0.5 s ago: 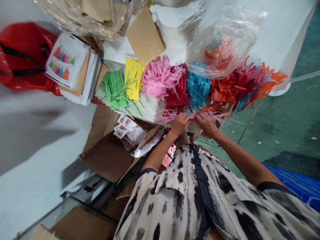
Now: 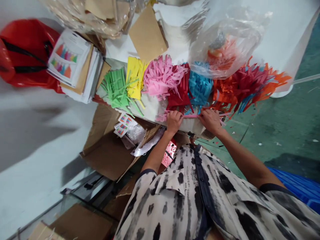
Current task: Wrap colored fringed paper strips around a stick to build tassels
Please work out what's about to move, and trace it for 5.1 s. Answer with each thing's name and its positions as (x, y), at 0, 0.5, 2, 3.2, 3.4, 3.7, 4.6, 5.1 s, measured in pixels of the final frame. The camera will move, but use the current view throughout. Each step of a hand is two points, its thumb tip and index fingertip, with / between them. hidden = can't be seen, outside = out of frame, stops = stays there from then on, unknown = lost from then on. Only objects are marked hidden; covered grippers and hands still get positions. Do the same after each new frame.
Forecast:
pink fringed paper tassel: (191, 116) (191, 115) (192, 114) (191, 113) (192, 114) (192, 115) (188, 107) (183, 101)
left hand: (184, 117)/(182, 116) (184, 116)/(185, 114) (190, 116)/(187, 115) (189, 116)/(188, 117) (191, 116)/(189, 116) (191, 118)/(190, 121) (196, 98)/(191, 101) (194, 88)/(188, 92)
right hand: (199, 116)/(201, 116) (200, 114)/(201, 114) (197, 115)/(197, 116) (196, 114)/(195, 117) (197, 113)/(195, 116) (196, 116)/(194, 119) (192, 95)/(189, 99) (207, 66)/(205, 69)

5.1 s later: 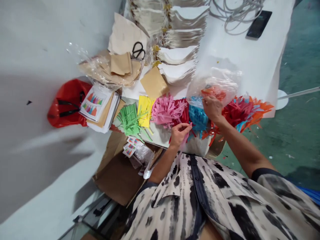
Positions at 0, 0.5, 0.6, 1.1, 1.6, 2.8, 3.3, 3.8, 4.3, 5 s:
pink fringed paper tassel: (186, 134) (185, 131) (185, 132) (182, 132) (184, 130) (186, 131) (186, 132) (188, 134) (205, 137) (242, 108)
left hand: (194, 125)/(190, 126) (190, 121)/(188, 120) (191, 121)/(188, 120) (187, 123)/(184, 121) (188, 120)/(186, 119) (191, 126)/(192, 126) (193, 129)/(192, 129) (194, 130)/(193, 130) (209, 139)/(205, 143) (219, 134)/(223, 134)
right hand: (203, 102)/(201, 103) (206, 102)/(204, 101) (204, 104)/(202, 103) (202, 98)/(200, 98) (192, 110)/(193, 110) (189, 127)/(193, 127) (190, 129)/(193, 129) (190, 132)/(193, 129) (208, 136)/(210, 136) (240, 132)/(236, 131)

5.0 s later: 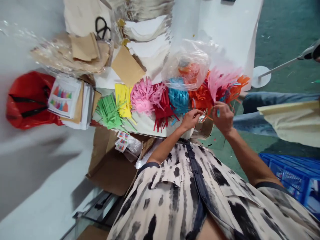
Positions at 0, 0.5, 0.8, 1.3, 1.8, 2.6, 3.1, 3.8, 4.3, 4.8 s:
pink fringed paper tassel: (218, 83) (208, 94) stops
pink fringed paper sheet: (143, 101) (143, 101) (143, 101) (143, 103) (144, 104) (142, 105) (137, 102) (153, 110) (181, 150) (180, 130)
left hand: (199, 115)/(203, 114) (157, 120)/(159, 121) (142, 117)/(144, 117) (134, 110)/(137, 111) (139, 109)/(139, 110) (137, 110)/(135, 105) unknown
right hand: (216, 108)/(214, 109) (180, 116)/(179, 117) (148, 112)/(149, 114) (147, 108)/(149, 109) (145, 110)/(148, 112) (141, 111)/(138, 105) (137, 105)/(138, 106) (157, 116)/(157, 112) (187, 155)/(187, 147) (184, 129)/(190, 130)

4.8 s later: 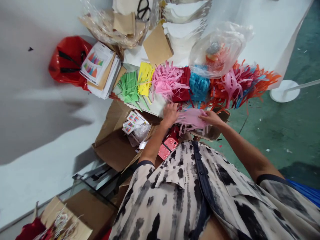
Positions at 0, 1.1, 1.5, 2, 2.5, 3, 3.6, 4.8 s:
pink fringed paper sheet: (192, 118) (196, 114) (199, 116) (195, 114) (193, 115) stops
left hand: (182, 115)/(182, 108) (194, 125)/(196, 119) (193, 124)/(195, 119) (190, 122)/(193, 121) (187, 116)/(187, 118) (186, 115)/(185, 116) (193, 122)/(197, 117) (184, 124)/(188, 119)
right hand: (197, 117)/(203, 119) (200, 123)/(198, 121) (213, 123)/(211, 122) (199, 122)/(196, 120) (199, 115)/(200, 117) (198, 114)/(200, 116) (198, 113)/(202, 116) (202, 124)/(198, 118)

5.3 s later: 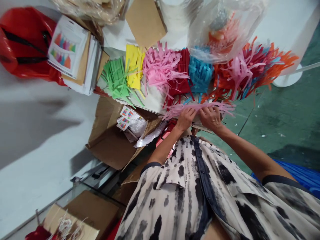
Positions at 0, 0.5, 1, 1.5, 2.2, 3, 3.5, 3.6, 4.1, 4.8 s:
left hand: (193, 116)/(198, 111) (189, 111)/(189, 110) (185, 106)/(183, 108) (189, 107)/(192, 102) (196, 110)/(198, 108) (197, 109)/(197, 107) (188, 107)/(186, 107) (187, 106)/(185, 107) (189, 105)/(189, 104) (197, 109)/(198, 108)
right hand: (201, 114)/(199, 112) (205, 108)/(204, 109) (205, 106)/(206, 107) (199, 113)/(193, 109) (205, 110)/(202, 109) (204, 107)/(202, 108) (204, 105)/(205, 106) (204, 105)/(204, 104) (201, 107)/(197, 106) (204, 106)/(202, 109)

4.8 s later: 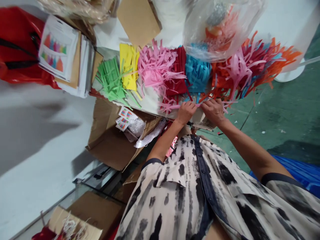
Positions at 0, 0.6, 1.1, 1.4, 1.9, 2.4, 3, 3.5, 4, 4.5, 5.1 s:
pink fringed paper sheet: (198, 105) (196, 105) (194, 105) (197, 105) (194, 104) (186, 116) (168, 101) (171, 90) (167, 87) (170, 77) (169, 75)
left hand: (195, 109)/(197, 108) (192, 107)/(189, 106) (188, 104)/(186, 104) (191, 108)/(193, 108) (193, 105)/(192, 107) (191, 108)/(188, 109) (173, 90)/(169, 91) (177, 77)/(174, 81) (173, 71)/(171, 75) (176, 55)/(176, 65) (177, 63)/(176, 72)
right hand: (202, 106)/(201, 109) (203, 105)/(203, 106) (203, 103)/(204, 103) (205, 104)/(202, 106) (198, 104)/(197, 107) (190, 103)/(189, 106) (167, 84)/(169, 86) (173, 69)/(177, 78) (210, 41)/(208, 48) (201, 29)/(203, 36) (174, 57)/(179, 66)

